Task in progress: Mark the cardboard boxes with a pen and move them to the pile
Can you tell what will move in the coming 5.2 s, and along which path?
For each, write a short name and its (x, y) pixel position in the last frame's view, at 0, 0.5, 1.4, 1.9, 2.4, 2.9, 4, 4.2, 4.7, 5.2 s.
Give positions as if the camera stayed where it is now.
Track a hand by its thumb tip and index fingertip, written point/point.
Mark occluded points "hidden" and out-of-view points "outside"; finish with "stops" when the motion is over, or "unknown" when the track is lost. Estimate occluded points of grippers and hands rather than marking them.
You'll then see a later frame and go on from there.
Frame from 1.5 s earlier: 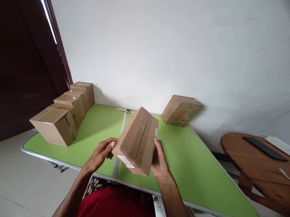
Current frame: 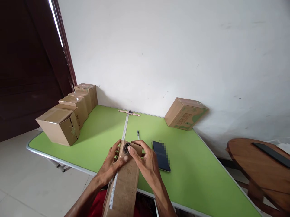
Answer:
plain narrow cardboard box with white label: (123, 180) (123, 174) (121, 171) (123, 176) (123, 178) (121, 178) (120, 175) (119, 174) (120, 178) (112, 191)
black and clear pen: (138, 135) (138, 135) (148, 131) (150, 147) (146, 149) (153, 140) (140, 141) stops
smartphone: (161, 156) (161, 156) (161, 156) (161, 156) (161, 156) (161, 156) (160, 153) (160, 153) (147, 176) (128, 165)
left hand: (126, 155)/(120, 141) (125, 145)/(128, 142) (120, 145)/(123, 143) (125, 158)/(126, 142) (125, 157)/(126, 142) (125, 157)/(124, 142) (121, 152)/(120, 140) (120, 151)/(119, 140) (122, 151)/(121, 140) (118, 153)/(117, 141)
right hand: (129, 147)/(130, 146) (127, 146)/(125, 146) (143, 133)/(143, 139) (136, 145)/(134, 144) (133, 148)/(132, 148) (142, 137)/(141, 141) (152, 156)/(166, 158) (154, 157)/(166, 157) (153, 179)/(143, 167) (143, 155)/(120, 155)

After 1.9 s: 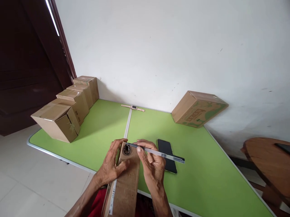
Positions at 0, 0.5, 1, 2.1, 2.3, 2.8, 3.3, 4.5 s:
plain narrow cardboard box with white label: (123, 181) (123, 183) (121, 183) (120, 179) (119, 179) (120, 182) (112, 197) hidden
black and clear pen: (156, 153) (152, 154) (159, 143) (144, 139) stops
smartphone: (167, 156) (167, 156) (167, 156) (164, 152) (165, 152) (152, 183) (130, 171) (123, 165)
left hand: (126, 160)/(128, 142) (126, 159)/(128, 142) (126, 159)/(126, 142) (122, 153)/(122, 140) (121, 152)/(120, 140) (123, 153)/(123, 140) (118, 155)/(118, 140) unknown
right hand: (139, 148)/(137, 146) (135, 151)/(134, 151) (146, 138)/(145, 142) (157, 156)/(172, 158) (159, 157)/(171, 157) (160, 192)/(147, 173) (147, 162)/(120, 161) (135, 156)/(117, 155)

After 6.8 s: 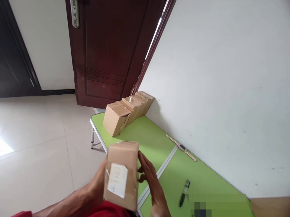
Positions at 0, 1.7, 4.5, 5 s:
plain narrow cardboard box with white label: (122, 175) hidden (108, 117) (108, 117)
cardboard box with green print: outside outside (208, 185) (173, 192)
left hand: (112, 147)/(129, 159) (159, 178)/(162, 158) (204, 150)/(191, 143) unknown
right hand: (151, 201)/(136, 153) outside outside/(212, 198) outside/(184, 204)

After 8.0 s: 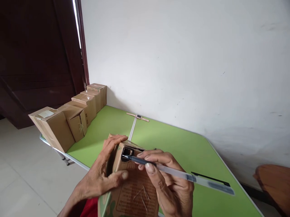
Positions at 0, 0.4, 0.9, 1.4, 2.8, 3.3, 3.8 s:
cardboard box with green print: (131, 184) (131, 184) (129, 181) (125, 173) (110, 195) (104, 204) (120, 186)
black and clear pen: (178, 174) (176, 173) (184, 123) (148, 143) hidden hidden (149, 146)
smartphone: (169, 166) (169, 166) (169, 166) (169, 166) hidden hidden (209, 195)
left hand: (129, 172)/(127, 139) (127, 173)/(127, 139) (121, 169)/(120, 138) (113, 159)/(112, 134) (124, 177)/(122, 140) (113, 186)/(120, 141) (110, 164)/(112, 136)
right hand: (148, 163)/(145, 163) (146, 165)/(143, 165) (162, 121)/(159, 124) (144, 146)/(147, 146) unknown

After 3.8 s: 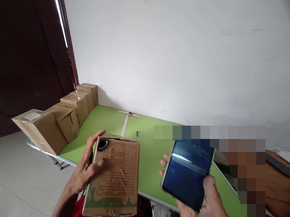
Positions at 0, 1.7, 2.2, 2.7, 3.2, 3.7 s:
cardboard box with green print: (113, 175) hidden (189, 130) (191, 119) (189, 115) hidden
smartphone: (188, 172) (150, 159) stops

